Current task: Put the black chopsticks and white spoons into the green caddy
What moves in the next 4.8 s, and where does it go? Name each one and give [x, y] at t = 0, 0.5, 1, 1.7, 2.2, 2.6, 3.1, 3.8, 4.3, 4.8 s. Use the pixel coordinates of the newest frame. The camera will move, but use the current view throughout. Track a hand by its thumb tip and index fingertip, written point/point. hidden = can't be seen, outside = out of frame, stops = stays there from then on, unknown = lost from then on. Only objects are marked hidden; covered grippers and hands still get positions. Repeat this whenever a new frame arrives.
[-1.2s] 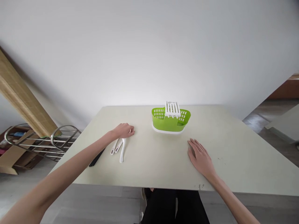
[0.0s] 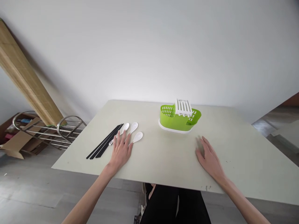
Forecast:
green caddy: [179, 119] [177, 119] [156, 114] [131, 110] stops
left hand: [132, 144]/[131, 133] [126, 149]/[126, 137] [123, 152]/[122, 139] [116, 157]/[112, 144] [109, 153]/[103, 144] [110, 154]/[104, 144] [110, 153]/[102, 144] [110, 152]/[104, 141] [109, 153]/[105, 142] [113, 150]/[106, 136]
right hand: [199, 149]/[199, 138] [186, 134]/[187, 122] [164, 128]/[162, 117] [155, 132]/[153, 120] [185, 148]/[187, 136] [186, 149]/[187, 138] stops

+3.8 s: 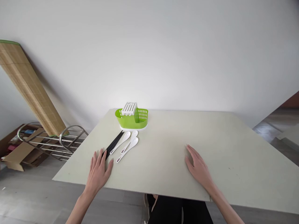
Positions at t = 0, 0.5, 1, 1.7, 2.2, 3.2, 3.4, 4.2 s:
left hand: [112, 161]/[106, 150] [111, 163]/[107, 152] [114, 160]/[108, 145] [130, 137]/[129, 124] [132, 152]/[133, 140] [128, 157]/[130, 143] [127, 143]/[125, 129] [119, 128]/[123, 117]

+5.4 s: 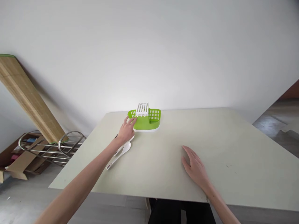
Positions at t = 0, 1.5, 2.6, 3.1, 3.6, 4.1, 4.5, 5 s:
green caddy: [145, 119] [178, 116] [178, 116] [178, 116] [178, 116] [178, 116] [178, 116] [175, 117]
bunch of white spoons: [121, 152] [130, 144] [193, 141] [195, 149] stops
pair of black chopsticks: [108, 152] [108, 152] [108, 152] [108, 152] [116, 144] [149, 148] [155, 151] [153, 153]
pair of black chopsticks: [109, 153] [109, 153] [109, 153] [109, 153] [117, 145] [150, 148] [157, 153] [156, 159]
pair of black chopsticks: [110, 154] [110, 154] [110, 154] [110, 154] [118, 145] [151, 149] [157, 155] [157, 158]
left hand: [131, 130]/[137, 118] [130, 150]/[132, 137] [195, 151]/[194, 138] [159, 151]/[161, 142] [115, 152]/[117, 141] [151, 156]/[150, 144] [155, 155]/[156, 145] [154, 156]/[156, 145]
right hand: [183, 157]/[182, 146] [190, 155]/[187, 145] [212, 151]/[211, 142] [215, 153]/[214, 144] [214, 154]/[214, 146] [213, 155]/[213, 146] [203, 137]/[201, 128] [186, 131]/[183, 120]

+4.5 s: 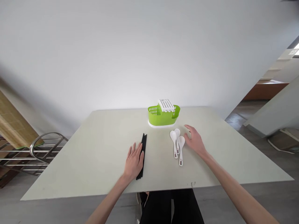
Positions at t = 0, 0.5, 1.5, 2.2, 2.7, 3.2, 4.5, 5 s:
green caddy: [163, 115] [162, 116] [160, 121] stops
pair of black chopsticks: [142, 149] [140, 151] [140, 151] [140, 146] [131, 153] [129, 152] [117, 139] [134, 147]
pair of black chopsticks: [143, 151] [142, 158] stops
left hand: [143, 154]/[143, 143] [141, 154]/[143, 143] [137, 156]/[139, 145] [135, 156]/[136, 151] [124, 155]/[124, 157] [122, 157]/[123, 159] [122, 146]/[120, 146] [139, 151]/[135, 153]
right hand: [185, 134]/[184, 126] [171, 130]/[168, 119] [173, 141]/[169, 127] [159, 167]/[152, 155] [160, 166]/[155, 154] [160, 167]/[155, 155] [161, 166]/[156, 156] [159, 164]/[155, 160]

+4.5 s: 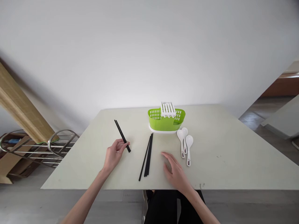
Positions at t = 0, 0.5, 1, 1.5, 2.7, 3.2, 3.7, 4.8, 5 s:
pair of black chopsticks: [122, 136] [139, 144] [151, 143] [143, 96] [159, 105] stops
pair of black chopsticks: [147, 156] [147, 156] [147, 156] [147, 156] [147, 156] [145, 154] [135, 145] [152, 140] [151, 141]
left hand: [128, 143]/[126, 142] [145, 148]/[141, 150] [153, 143]/[152, 144] [144, 96]/[141, 98] [146, 132]/[144, 134] [147, 151]/[141, 152] [128, 149]/[127, 153] [151, 140]/[149, 141] [151, 141]/[149, 142]
right hand: [166, 164]/[161, 154] [164, 162]/[160, 158] [168, 157]/[164, 161] [167, 157]/[164, 151] [166, 157]/[162, 153] [166, 157]/[162, 154] [166, 158]/[163, 155] [169, 154]/[162, 151] [169, 154]/[163, 151]

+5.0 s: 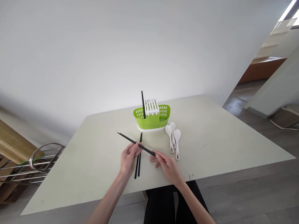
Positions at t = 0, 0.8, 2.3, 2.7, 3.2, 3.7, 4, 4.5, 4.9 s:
pair of black chopsticks: [137, 144] [136, 147] [141, 106] stops
pair of black chopsticks: [139, 157] [139, 157] [139, 157] [139, 157] [127, 149] [127, 145] [135, 142] [144, 148] [143, 150]
left hand: [138, 144]/[137, 145] [133, 144]/[136, 145] [138, 105]/[136, 105] [137, 148]/[135, 147] [121, 156]/[123, 158] [123, 149]/[124, 151] [136, 142]/[138, 142] [143, 146]/[144, 146] [139, 146]/[141, 147]
right hand: [157, 155]/[151, 151] [156, 157]/[150, 155] [152, 157]/[148, 159] [152, 159]/[149, 160] [152, 160]/[150, 160] [152, 161]/[150, 161] [153, 160]/[149, 157] [155, 158]/[149, 154] [155, 158]/[149, 154]

